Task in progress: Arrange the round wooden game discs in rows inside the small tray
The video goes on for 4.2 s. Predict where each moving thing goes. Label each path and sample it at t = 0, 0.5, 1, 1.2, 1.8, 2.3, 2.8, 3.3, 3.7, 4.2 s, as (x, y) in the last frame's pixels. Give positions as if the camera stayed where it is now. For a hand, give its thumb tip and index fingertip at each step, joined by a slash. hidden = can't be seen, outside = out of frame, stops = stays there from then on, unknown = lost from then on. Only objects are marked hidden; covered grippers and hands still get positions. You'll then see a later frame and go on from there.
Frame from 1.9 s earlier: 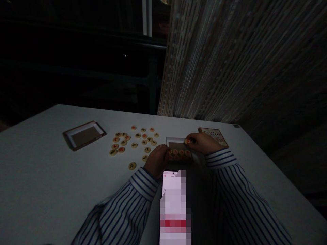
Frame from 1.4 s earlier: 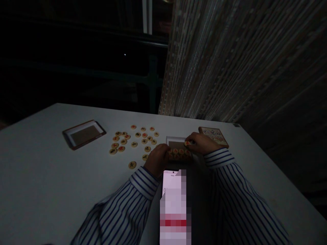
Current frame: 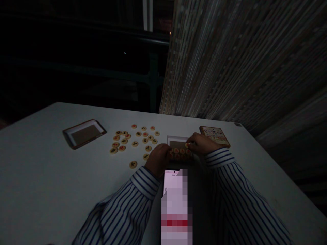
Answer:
right hand: (188, 145)/(187, 144) (188, 147)/(186, 144) (189, 147)/(186, 144) (190, 147)/(187, 144) (193, 153)/(185, 149) (192, 153)/(186, 150) (190, 149)/(187, 146) (189, 145)/(187, 144) stops

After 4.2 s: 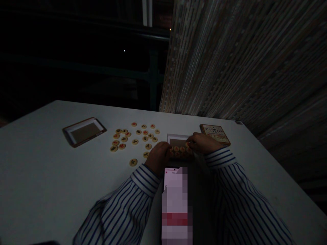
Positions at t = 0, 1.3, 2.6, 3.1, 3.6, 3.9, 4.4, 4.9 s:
left hand: (168, 151)/(173, 149) (164, 149)/(168, 145) (163, 150)/(166, 147) (164, 150)/(167, 148) (163, 150)/(167, 147) (164, 150)/(167, 147) (167, 153)/(170, 151) (166, 154)/(169, 152)
right hand: (190, 143)/(187, 142) (193, 151)/(190, 141) (195, 152)/(192, 144) (193, 153)/(190, 145) (193, 152)/(190, 144) (197, 150)/(193, 143) stops

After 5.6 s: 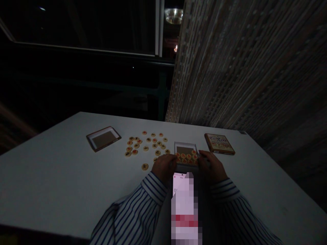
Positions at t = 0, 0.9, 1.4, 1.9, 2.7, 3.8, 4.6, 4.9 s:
round wooden disc with red character: (161, 135) (161, 135) hidden hidden (162, 134) (165, 129) (176, 131) (179, 133)
left hand: (174, 161)/(177, 159) (166, 156)/(169, 152) (162, 134)/(162, 131) (163, 131)/(162, 127) (164, 134)/(163, 135) (165, 129)/(166, 124) (178, 132)/(178, 128) (181, 133)/(182, 131)
right hand: (201, 158)/(198, 152) (199, 159)/(197, 153) (200, 148)/(198, 142) (197, 132)/(193, 128) (188, 129)/(186, 126) (190, 128)/(188, 125) (193, 128)/(191, 124) (194, 130)/(191, 126)

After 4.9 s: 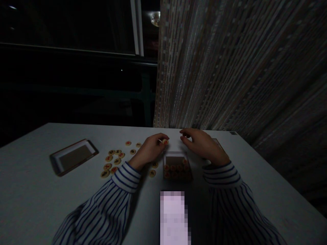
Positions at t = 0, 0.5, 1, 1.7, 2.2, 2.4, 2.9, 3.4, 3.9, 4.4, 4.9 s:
round wooden disc with red character: (166, 142) (170, 144) (173, 147) (174, 149) (175, 151) (176, 152) (179, 157) (179, 159) stops
left hand: (168, 142)/(170, 140) (172, 144)/(172, 144) (174, 146)/(174, 142) (174, 147)/(174, 143) (167, 147)/(169, 144) (165, 150)/(168, 145) (164, 154)/(168, 150) (164, 156)/(168, 155) (164, 157)/(167, 157) stops
right hand: (182, 137)/(180, 133) (182, 144)/(178, 140) (179, 148)/(174, 145) (173, 152)/(172, 147) (178, 152)/(177, 151) (179, 154)/(178, 153) (181, 157)/(179, 156) (181, 161)/(180, 159) stops

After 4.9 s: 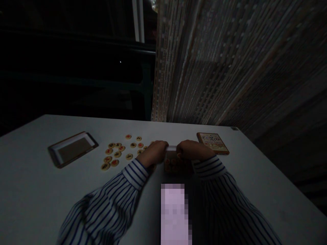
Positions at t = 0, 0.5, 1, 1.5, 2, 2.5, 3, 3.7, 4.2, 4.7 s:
left hand: (165, 151)/(167, 152) (164, 151)/(168, 151) (165, 150)/(169, 150) (165, 149)/(169, 148) (165, 147)/(169, 143) (163, 140)/(165, 135) (145, 141)/(146, 137) (106, 155)/(110, 154) (111, 161)/(115, 158) (114, 164)/(117, 159)
right hand: (182, 156)/(179, 155) (182, 156)/(179, 154) (187, 151)/(182, 150) (186, 149)/(185, 151) (185, 144)/(185, 147) (183, 140)/(183, 143) (180, 139)/(181, 142) (167, 144)/(170, 148) (146, 154)/(144, 152) (133, 159)/(133, 157)

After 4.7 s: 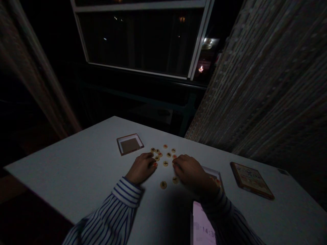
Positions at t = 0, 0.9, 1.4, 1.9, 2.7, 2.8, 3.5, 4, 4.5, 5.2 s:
round wooden disc with red character: (155, 164) (156, 161) (160, 159) (167, 164) (184, 166) (187, 167) (200, 167) (200, 169) (201, 169) (202, 170)
left hand: (156, 165)/(157, 162) (158, 162)/(159, 159) (165, 161)/(162, 156) (172, 167)/(168, 162) (188, 168)/(184, 164) (191, 168)/(187, 164) (203, 163)/(202, 162) (201, 168)/(200, 164) (201, 168)/(200, 165) (201, 169)/(202, 167)
right hand: (175, 166)/(172, 165) (179, 165)/(177, 164) (180, 164)/(178, 163) (195, 167)/(191, 162) (212, 167)/(207, 162) (214, 167)/(208, 162) (214, 168)/(209, 163) (210, 169)/(205, 165) (207, 172)/(201, 166) (205, 173)/(203, 169)

